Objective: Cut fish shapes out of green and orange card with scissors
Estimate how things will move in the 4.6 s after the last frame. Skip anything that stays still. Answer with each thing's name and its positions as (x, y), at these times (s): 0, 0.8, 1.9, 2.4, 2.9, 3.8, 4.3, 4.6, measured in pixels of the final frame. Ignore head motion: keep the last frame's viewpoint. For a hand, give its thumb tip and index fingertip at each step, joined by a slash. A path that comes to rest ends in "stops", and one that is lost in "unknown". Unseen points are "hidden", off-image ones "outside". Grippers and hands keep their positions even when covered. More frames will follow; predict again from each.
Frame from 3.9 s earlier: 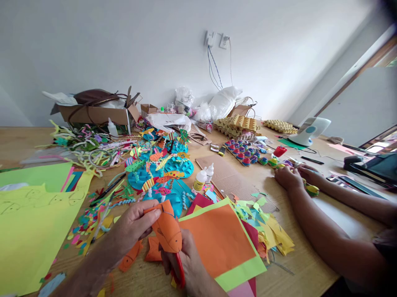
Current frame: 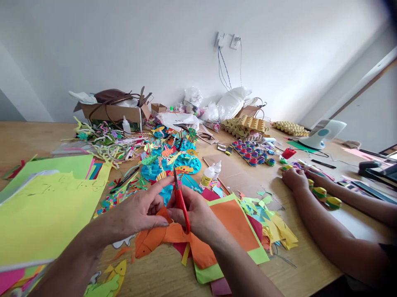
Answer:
red-handled scissors: (179, 200) (206, 173) (179, 215) (175, 219) (176, 219) (175, 219) (175, 220) (177, 221)
orange card fish: (153, 233) (169, 182) (142, 182) (144, 183) (146, 183) (146, 183) (149, 184) (150, 182)
left hand: (166, 218)/(173, 179) (160, 182)/(164, 176) (162, 182)/(161, 194) (166, 185)/(166, 190) (167, 185)/(168, 190) (166, 186)/(167, 193) (165, 189)/(168, 195) (162, 185)/(164, 188)
right hand: (167, 212)/(173, 206) (187, 178)/(193, 176) (169, 208)/(177, 223) (162, 215)/(175, 228) (166, 217)/(176, 229) (165, 220)/(176, 232) (167, 220)/(178, 231) (168, 218)/(182, 230)

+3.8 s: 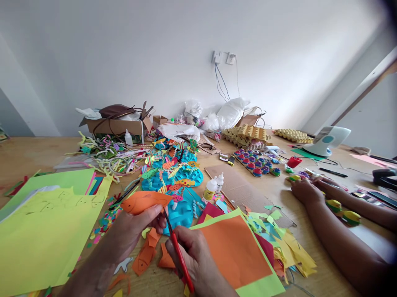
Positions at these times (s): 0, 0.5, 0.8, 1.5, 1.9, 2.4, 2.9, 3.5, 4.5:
orange card fish: (145, 202) (148, 203) (149, 200) (152, 219) (153, 230) (158, 233) stops
left hand: (165, 205)/(166, 213) (164, 208)/(168, 215) (161, 203)/(163, 207) (159, 216)/(162, 216) (164, 209)/(155, 223) (170, 209)/(163, 219) (171, 208)/(164, 220) (171, 208)/(167, 219) (170, 210)/(159, 223)
right hand: (165, 243)/(177, 257) (166, 243)/(179, 256) (167, 241)/(182, 255) (167, 240)/(180, 254) (173, 238)/(175, 256) (175, 238)/(174, 255) (175, 236)/(173, 254) (175, 234)/(175, 256) (170, 236)/(174, 257)

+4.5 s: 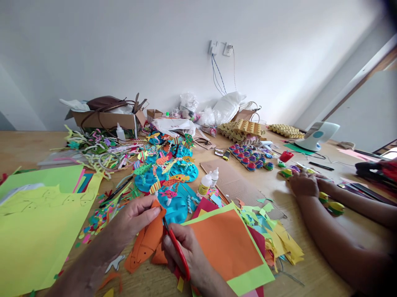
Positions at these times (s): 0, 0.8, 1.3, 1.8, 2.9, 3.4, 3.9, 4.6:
red-handled scissors: (173, 240) (172, 243) (171, 247) (171, 253) (186, 221) (197, 212) (197, 214) (170, 238)
orange card fish: (151, 233) (147, 238) (138, 242) (128, 251) (134, 251) (163, 218) (163, 211) (145, 196)
left hand: (162, 207)/(151, 220) (160, 212)/(150, 224) (154, 217)/(146, 229) (149, 225)/(137, 237) (155, 237)/(140, 243) (160, 209)/(164, 205) (177, 214)/(173, 219) (158, 198)/(156, 207)
right hand: (162, 234)/(167, 254) (157, 237)/(170, 255) (154, 242)/(170, 258) (158, 249)/(175, 259) (170, 235)/(175, 226) (179, 218)/(185, 215) (181, 214)/(185, 215) (166, 232)/(162, 259)

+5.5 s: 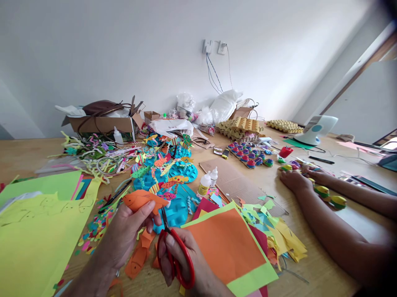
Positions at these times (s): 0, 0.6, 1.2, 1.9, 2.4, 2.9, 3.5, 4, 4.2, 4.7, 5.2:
left hand: (158, 203)/(157, 212) (161, 206)/(161, 215) (160, 206)/(158, 220) (157, 206)/(156, 215) (155, 205)/(153, 217) (156, 212)/(152, 220) (158, 214)/(152, 224) (154, 210)/(149, 221) (154, 210)/(150, 219) stops
right hand: (166, 233)/(161, 259) (168, 232)/(162, 251) (166, 234)/(166, 254) (156, 236)/(165, 256) (159, 245)/(170, 257) (158, 243)/(165, 256) (162, 244)/(171, 256) (160, 242)/(173, 255) stops

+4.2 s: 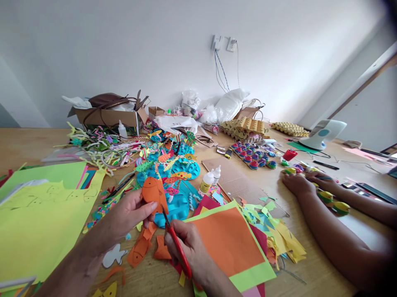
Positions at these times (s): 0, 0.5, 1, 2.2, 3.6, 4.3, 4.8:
orange card fish: (154, 194) (156, 194) (156, 194) (160, 199) (161, 200) (159, 202) (159, 202)
left hand: (159, 203)/(154, 212) (159, 203)/(158, 211) (160, 203)/(157, 211) (167, 202)/(160, 208) (169, 201)/(161, 210) (165, 199)/(160, 208) (165, 200)/(160, 210)
right hand: (163, 235)/(175, 249) (163, 235)/(176, 249) (162, 233)/(176, 248) (169, 230)/(170, 248) (164, 227)/(169, 245) (164, 234)/(173, 248) (162, 231)/(174, 246)

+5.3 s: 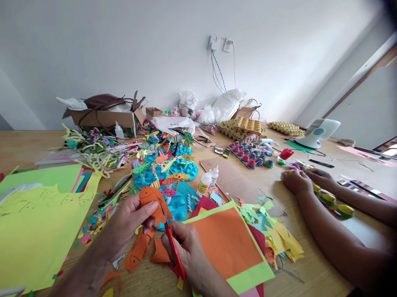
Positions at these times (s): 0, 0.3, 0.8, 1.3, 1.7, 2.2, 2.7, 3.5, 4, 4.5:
red-handled scissors: (172, 240) (172, 240) (170, 240) (174, 239) (175, 241) (178, 242) (178, 244) stops
orange card fish: (155, 205) (155, 205) (153, 205) (157, 209) (161, 212) (163, 213) stops
left hand: (161, 202)/(157, 212) (162, 202)/(157, 211) (157, 200)/(156, 204) (157, 201)/(151, 206) (164, 205)/(161, 213) (166, 206)/(160, 218) (163, 204)/(155, 218) (166, 204)/(162, 217) stops
right hand: (160, 233)/(172, 250) (161, 234)/(171, 251) (161, 234)/(175, 248) (159, 232)/(167, 248) (167, 227)/(166, 249) (168, 229)/(163, 248) (168, 229)/(161, 248) (169, 228)/(160, 247) (169, 228)/(158, 248) (168, 229)/(163, 249)

